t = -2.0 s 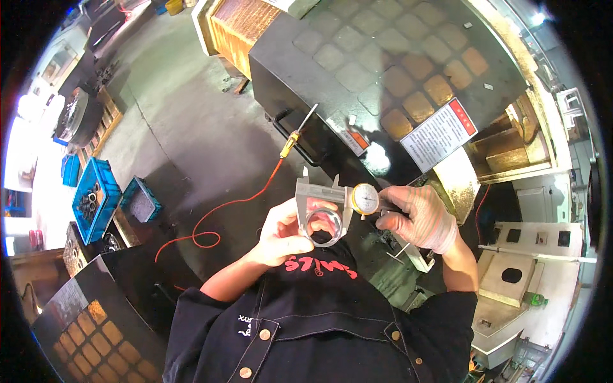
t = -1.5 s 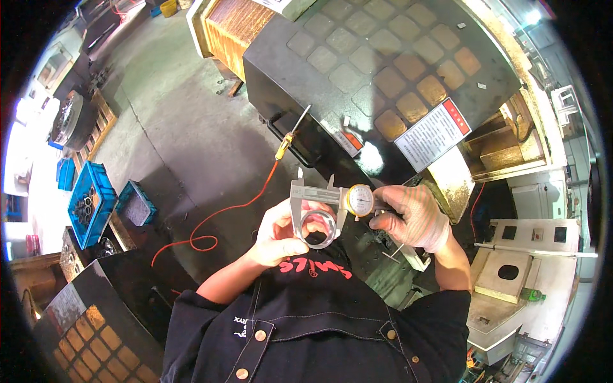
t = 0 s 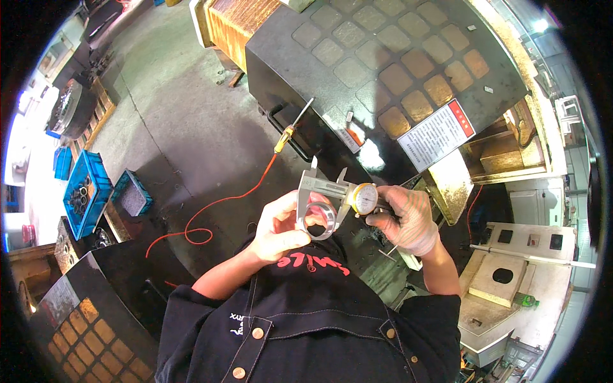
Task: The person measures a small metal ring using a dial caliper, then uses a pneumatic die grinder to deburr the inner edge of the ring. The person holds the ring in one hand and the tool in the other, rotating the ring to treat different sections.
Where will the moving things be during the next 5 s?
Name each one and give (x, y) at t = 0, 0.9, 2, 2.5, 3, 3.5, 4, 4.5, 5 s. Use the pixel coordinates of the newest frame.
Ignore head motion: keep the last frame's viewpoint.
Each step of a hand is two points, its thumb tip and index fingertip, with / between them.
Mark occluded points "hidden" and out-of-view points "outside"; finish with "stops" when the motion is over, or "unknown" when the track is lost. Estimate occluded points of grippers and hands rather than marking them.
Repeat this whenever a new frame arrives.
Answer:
small metal ring: (319, 220) (319, 216) (317, 209) (314, 209) (310, 208) (307, 207) (305, 207) (307, 207) (286, 200)
dial caliper: (364, 198) (360, 199) (362, 197) (361, 196) (357, 195) (353, 195) (351, 194) (352, 195) (336, 186)
left hand: (304, 243)/(323, 199) (308, 235)/(318, 196) (309, 226)/(316, 195) (307, 225)/(314, 194) (303, 221)/(312, 193) (299, 219)/(310, 193) (295, 217)/(307, 193) (295, 217)/(309, 194) (267, 210)/(293, 186)
right hand: (364, 221)/(376, 196) (356, 219)/(367, 196) (360, 213)/(371, 193) (358, 211)/(371, 191) (356, 211)/(370, 192) (353, 212)/(368, 190) (353, 211)/(370, 188) (355, 212)/(372, 191) (354, 208)/(371, 184)

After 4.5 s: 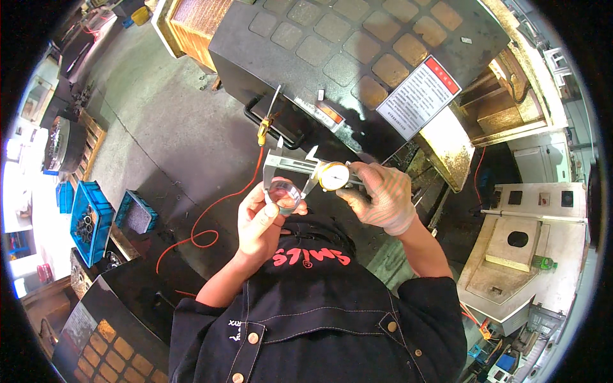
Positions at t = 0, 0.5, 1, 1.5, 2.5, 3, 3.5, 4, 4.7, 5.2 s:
small metal ring: (284, 196) (261, 192) (261, 193) (271, 199) (273, 198) (269, 197) (273, 198) (275, 199) (276, 192) (277, 192)
dial caliper: (333, 176) (310, 169) (311, 170) (327, 177) (326, 177) (319, 175) (323, 175) stops
left hand: (271, 208)/(286, 182) (240, 206)/(268, 177) (241, 209)/(267, 179) (256, 216)/(277, 185) (257, 214)/(280, 184) (250, 209)/(276, 180) (253, 209)/(281, 183) (249, 205)/(287, 186) (265, 202)/(270, 173) (264, 205)/(275, 173)

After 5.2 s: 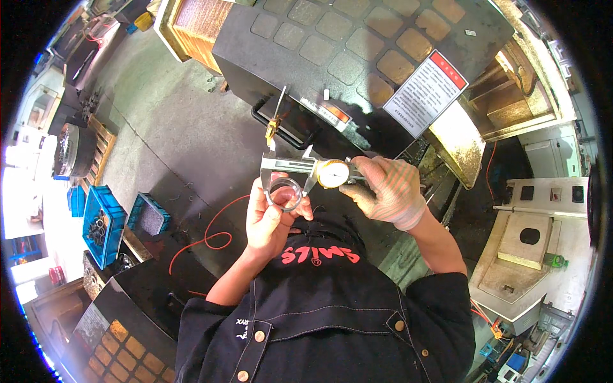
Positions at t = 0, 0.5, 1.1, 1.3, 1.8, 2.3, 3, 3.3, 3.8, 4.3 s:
left hand: (271, 207)/(283, 176) (264, 206)/(289, 177) (256, 202)/(296, 183) (255, 202)/(296, 184) (255, 201)/(297, 186) (251, 195)/(297, 187) (247, 193)/(298, 186) (248, 194)/(298, 188) (249, 193)/(298, 188) (255, 197)/(295, 188)

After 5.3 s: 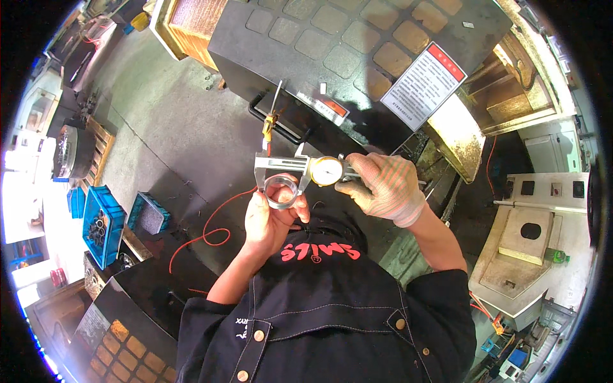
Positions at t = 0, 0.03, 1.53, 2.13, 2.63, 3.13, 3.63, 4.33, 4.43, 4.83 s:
left hand: (251, 193)/(292, 183) (250, 192)/(292, 183) (258, 193)/(286, 173) (258, 193)/(286, 172) (261, 196)/(285, 171) (263, 198)/(283, 172) (265, 200)/(284, 172) (264, 201)/(280, 170) (263, 201)/(280, 170) (259, 203)/(278, 171)

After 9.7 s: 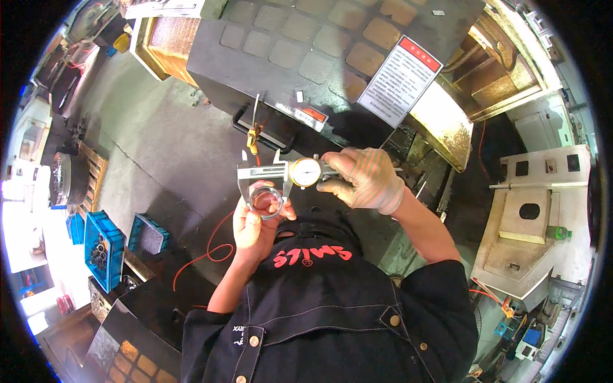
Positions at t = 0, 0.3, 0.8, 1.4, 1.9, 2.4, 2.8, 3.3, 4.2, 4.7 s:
small metal ring: (265, 202) (267, 203) (243, 199) (258, 210) (298, 183) (365, 181) (388, 178) (380, 186) (371, 197) (392, 183)
dial caliper: (305, 172) (306, 173) (299, 186) (343, 224) (424, 202) (434, 190) (433, 186) (435, 187) (435, 187) hidden
silver micrometer: hidden hidden hidden hidden hidden hidden hidden hidden (420, 194) (464, 182)
left hand: (251, 216)/(268, 183) (253, 215)/(269, 185) (253, 208)/(246, 187) (248, 200)/(261, 205) (292, 177)/(299, 179) (371, 180)/(359, 175) (395, 179)/(381, 172) (387, 186)/(373, 183) (378, 194)/(367, 200) (388, 180)/(387, 188)
right hand: (322, 191)/(329, 162) (319, 192)/(324, 166) (308, 203)/(303, 206) (340, 236)/(333, 239) (420, 206)/(407, 215) (429, 191)/(423, 196) (422, 194)/(421, 201) (406, 184)/(411, 188) (425, 186)/(420, 191) (462, 182)/(456, 176)

